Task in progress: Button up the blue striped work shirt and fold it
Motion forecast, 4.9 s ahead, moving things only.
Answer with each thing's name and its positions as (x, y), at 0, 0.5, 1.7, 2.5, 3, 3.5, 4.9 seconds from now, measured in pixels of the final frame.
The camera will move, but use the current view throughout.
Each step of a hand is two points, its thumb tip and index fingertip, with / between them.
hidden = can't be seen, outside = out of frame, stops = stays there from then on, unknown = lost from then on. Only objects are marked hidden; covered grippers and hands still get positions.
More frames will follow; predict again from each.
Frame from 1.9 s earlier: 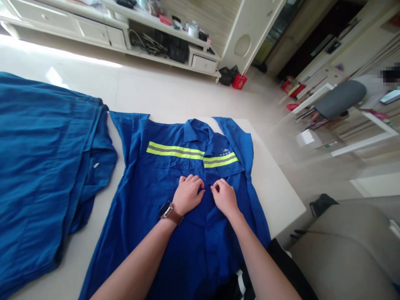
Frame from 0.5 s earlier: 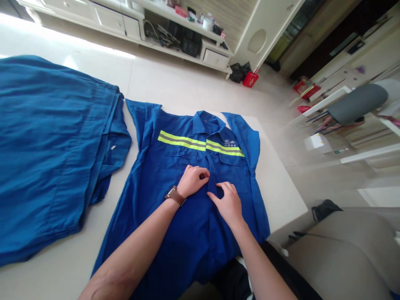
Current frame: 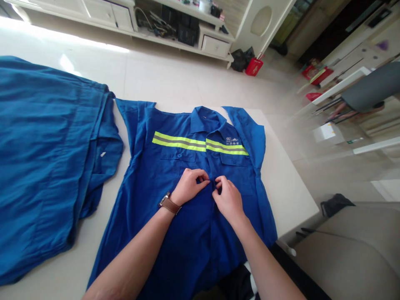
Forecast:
right hand: (217, 189)/(214, 182) (215, 189)/(211, 182) (213, 184)/(213, 184) (214, 183)/(213, 186) (215, 183)/(212, 186) (214, 183)/(210, 186) (211, 183)/(211, 183)

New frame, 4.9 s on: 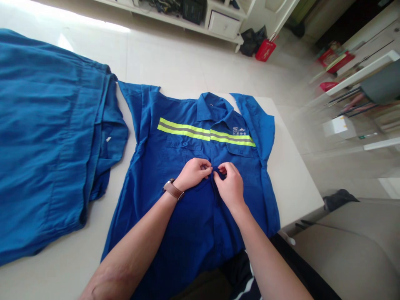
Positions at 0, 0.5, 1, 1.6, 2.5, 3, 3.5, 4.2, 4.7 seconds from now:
left hand: (212, 169)/(212, 173) (213, 168)/(212, 172) (214, 168)/(212, 172) (214, 174)/(213, 166) (212, 173)/(212, 164) (212, 173)/(212, 164) (212, 173)/(213, 164) (209, 169)/(212, 163) (205, 164)/(212, 162)
right hand: (217, 172)/(218, 172) (216, 171)/(217, 179) (220, 167)/(218, 171) (221, 167)/(220, 171) (218, 173)/(215, 170) (218, 171)/(217, 171) (218, 173)/(216, 170) (217, 173)/(213, 163) (213, 181)/(210, 165)

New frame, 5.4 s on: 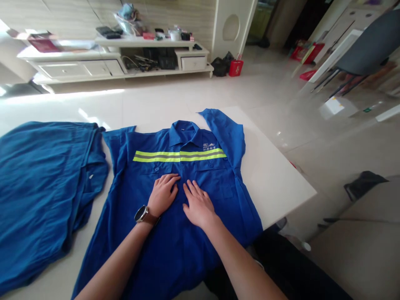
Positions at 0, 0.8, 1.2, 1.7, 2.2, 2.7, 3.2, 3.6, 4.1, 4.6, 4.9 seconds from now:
left hand: (176, 187)/(182, 181) (176, 176)/(184, 171) (181, 175)/(184, 172) (182, 174)/(183, 174) (180, 173)/(182, 174) (179, 173)/(181, 173) (179, 171)/(180, 174) (178, 171)/(179, 175) (178, 170)/(177, 174) (177, 170)/(172, 171) (178, 170)/(172, 171)
right hand: (184, 205)/(182, 185) (182, 188)/(180, 177) (182, 184)/(182, 172) (183, 184)/(184, 171) (184, 180)/(186, 169) (183, 185)/(178, 174) (181, 187)/(176, 179) (181, 186)/(175, 179) (181, 188)/(176, 181) (181, 187)/(177, 174) (182, 187)/(178, 170)

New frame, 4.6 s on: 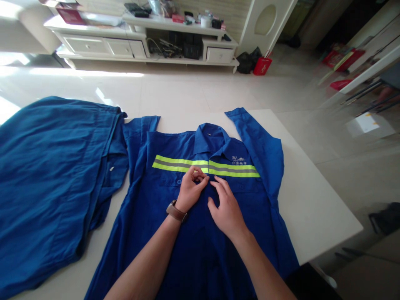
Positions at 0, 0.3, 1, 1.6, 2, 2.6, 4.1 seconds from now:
left hand: (210, 177)/(203, 176) (210, 177)/(203, 177) (210, 178)/(205, 176) (207, 180)/(205, 177) (208, 175)/(206, 176) (209, 180)/(212, 168) (207, 178)/(210, 168)
right hand: (212, 197)/(208, 180) (213, 197)/(210, 176) (213, 198)/(210, 177) (213, 198)/(210, 179) (213, 198)/(210, 180) (223, 189)/(223, 176) (340, 186)/(342, 188)

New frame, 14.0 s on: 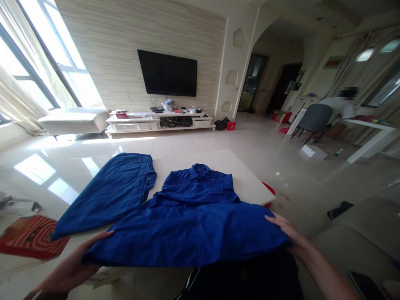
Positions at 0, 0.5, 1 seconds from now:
blue work shirt with reflective stripe: (194, 221) (193, 198) (195, 202)
right hand: (264, 215)/(261, 210) (242, 168)/(241, 166) (226, 213)/(225, 206)

